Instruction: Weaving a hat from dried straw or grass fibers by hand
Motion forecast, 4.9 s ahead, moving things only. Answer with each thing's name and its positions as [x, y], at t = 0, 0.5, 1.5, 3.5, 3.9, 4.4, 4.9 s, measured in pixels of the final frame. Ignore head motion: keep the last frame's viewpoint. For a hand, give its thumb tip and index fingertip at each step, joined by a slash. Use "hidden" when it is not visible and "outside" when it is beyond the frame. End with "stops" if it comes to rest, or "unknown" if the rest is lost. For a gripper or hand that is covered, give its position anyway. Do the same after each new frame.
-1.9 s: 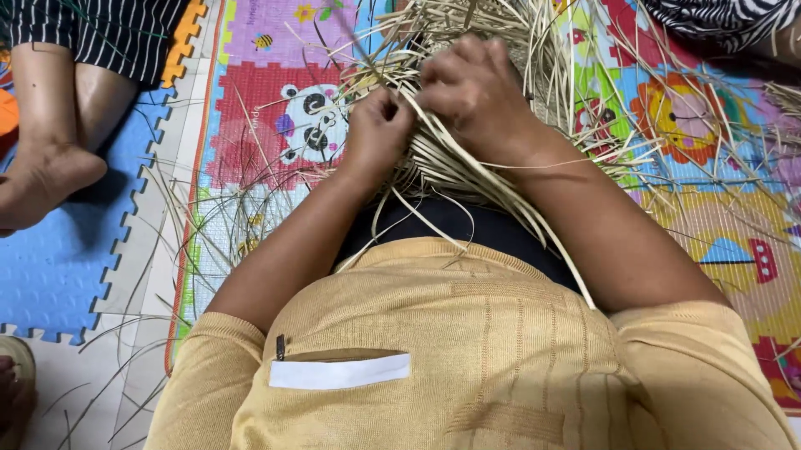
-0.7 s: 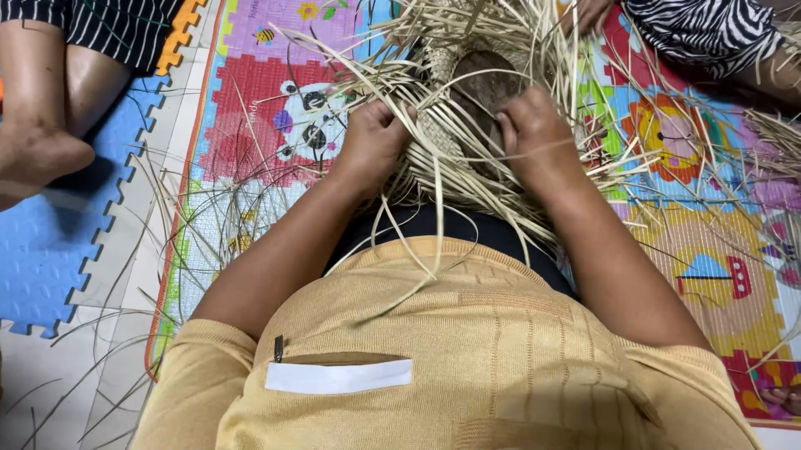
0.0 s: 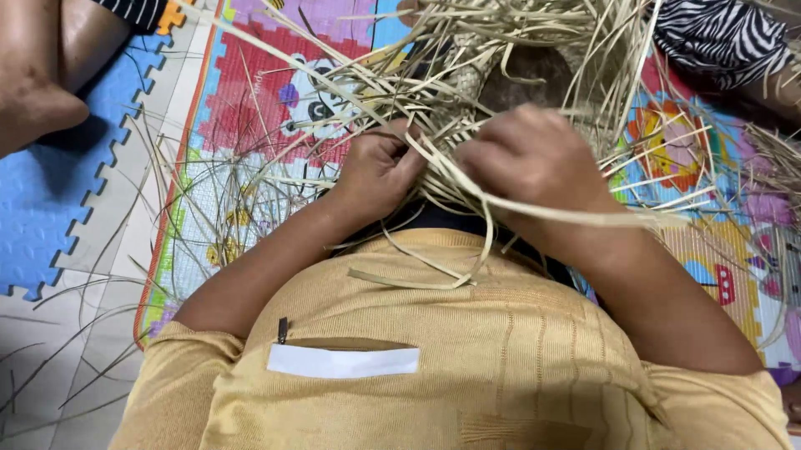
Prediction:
partly woven straw hat on a wooden form: [516, 94] [511, 97] [504, 105] [510, 114] [515, 113] [509, 117] [508, 112]
left hand: [425, 147]/[432, 155] [421, 148]/[427, 150] [429, 145]/[434, 143] [425, 135]/[423, 143] [432, 130]/[437, 129] [435, 133]/[437, 135] [435, 131]/[435, 141]
right hand: [459, 182]/[455, 162] [440, 161]/[423, 142] [426, 155]/[422, 142] [658, 89]/[748, 77] [478, 158]/[490, 126] [511, 202]/[483, 95] [528, 139]/[521, 115]

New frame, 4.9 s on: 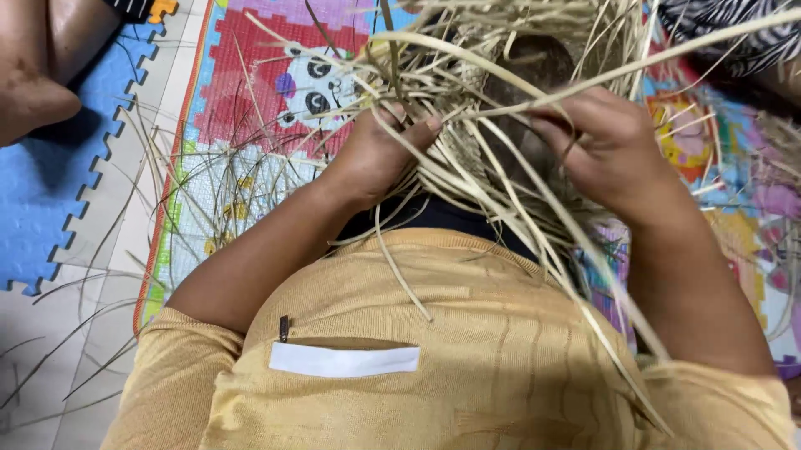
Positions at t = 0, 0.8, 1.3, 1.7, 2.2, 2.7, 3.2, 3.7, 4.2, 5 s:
partly woven straw hat on a wooden form: [516, 100] [516, 101] [521, 91] [522, 95] [525, 92] [529, 94] [528, 93] [534, 96] [538, 96] [526, 93]
left hand: [438, 120]/[437, 131] [445, 124]/[446, 131] [442, 115]/[441, 121] [433, 137]/[435, 143] [447, 123]/[446, 122] [460, 126]/[462, 125] [453, 122]/[456, 123] [446, 122]/[449, 126] [449, 120]/[451, 124] [450, 102]/[449, 111]
right hand: [536, 128]/[530, 103] [450, 117]/[441, 96] [462, 150]/[448, 130] [435, 110]/[430, 90] [458, 124]/[439, 107] [447, 131]/[444, 108] [458, 119]/[452, 106] [473, 134]/[469, 134] [462, 130]/[463, 121] [461, 102]/[463, 93]

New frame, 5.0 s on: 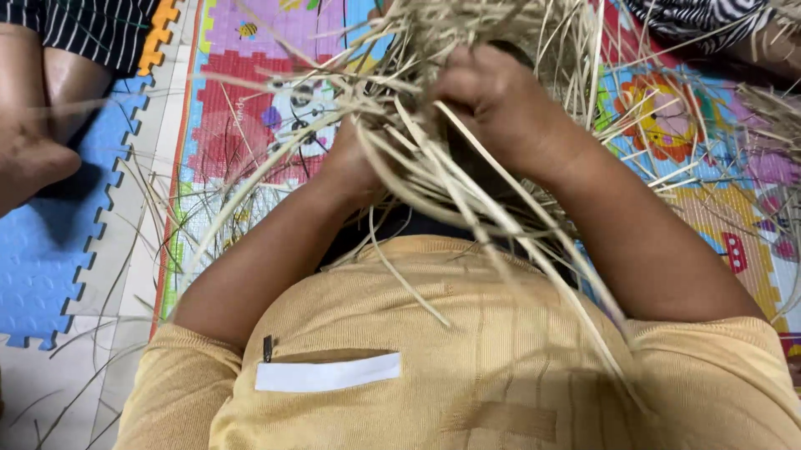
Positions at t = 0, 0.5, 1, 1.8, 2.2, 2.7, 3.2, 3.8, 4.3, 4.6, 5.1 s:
partly woven straw hat on a wooden form: [488, 103] [485, 103] [493, 106] [492, 113] [500, 103] [498, 105] [492, 103] [490, 105] [474, 115] [476, 112] [481, 109]
left hand: [418, 119]/[421, 127] [418, 119]/[423, 107] [393, 110]/[390, 117] [383, 103]/[397, 101] [411, 118]/[409, 102] [387, 107]/[413, 101] [412, 85]/[406, 80] [297, 96]/[295, 68] [428, 127]/[429, 130] [428, 117]/[430, 114] [429, 113]/[428, 111]
right hand: [425, 119]/[426, 110] [442, 95]/[433, 88] [428, 117]/[420, 111] [411, 55]/[391, 58] [438, 125]/[418, 119] [442, 142]/[408, 127] [465, 226]/[444, 226] [497, 222]/[469, 224] [526, 248]/[486, 230] [495, 215]/[466, 201] [507, 135]/[489, 71]

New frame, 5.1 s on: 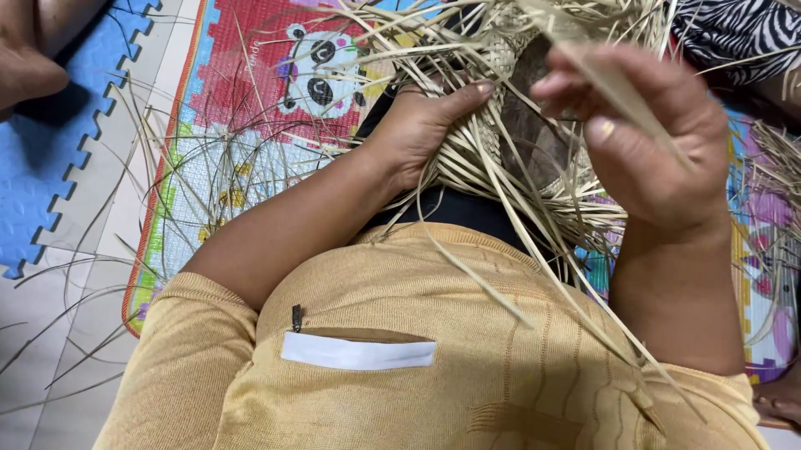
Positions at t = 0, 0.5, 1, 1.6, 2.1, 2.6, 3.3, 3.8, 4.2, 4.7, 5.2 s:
partly woven straw hat on a wooden form: [541, 100] [535, 98] [541, 96] [538, 97] [536, 94] [538, 91] [539, 92] [538, 87] [541, 92] [553, 94] [558, 87]
left hand: [488, 94]/[480, 92] [480, 92]/[479, 85] [487, 90]/[483, 82] [481, 99]/[481, 89] [479, 92]/[479, 77] [470, 88]/[473, 85] [482, 47]/[483, 59] [451, 49]/[477, 65] [490, 95]/[483, 85] [514, 87]/[503, 82] [522, 87]/[524, 84]
right hand: [587, 133]/[585, 59] [493, 147]/[487, 129] [494, 150]/[481, 139] [503, 80]/[502, 74] [509, 98]/[508, 88] [512, 93]/[509, 84] [489, 135]/[481, 123] [471, 13]/[464, 37] [470, 138]/[489, 104] [523, 110]/[515, 99] [526, 83]/[529, 60]

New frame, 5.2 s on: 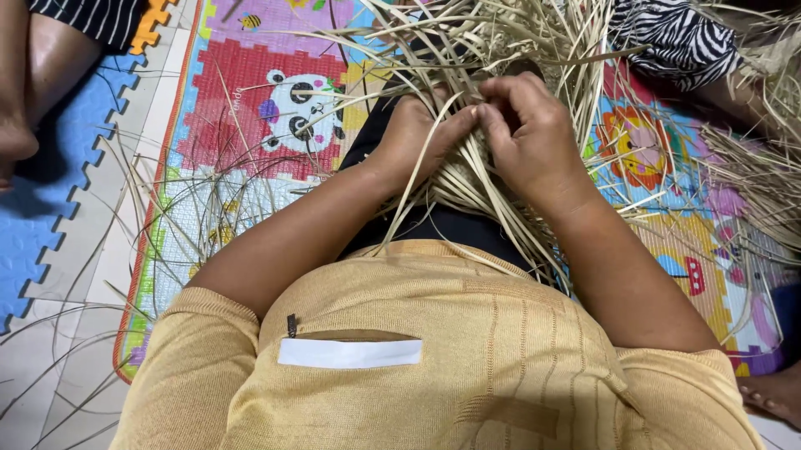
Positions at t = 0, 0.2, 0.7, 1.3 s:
left hand: [479, 113]/[482, 109] [485, 112]/[492, 95] [513, 107]/[507, 102] [498, 113]/[499, 109]
right hand: [482, 109]/[482, 89] [491, 105]/[489, 97] [503, 107]/[503, 104] [485, 122]/[488, 117]

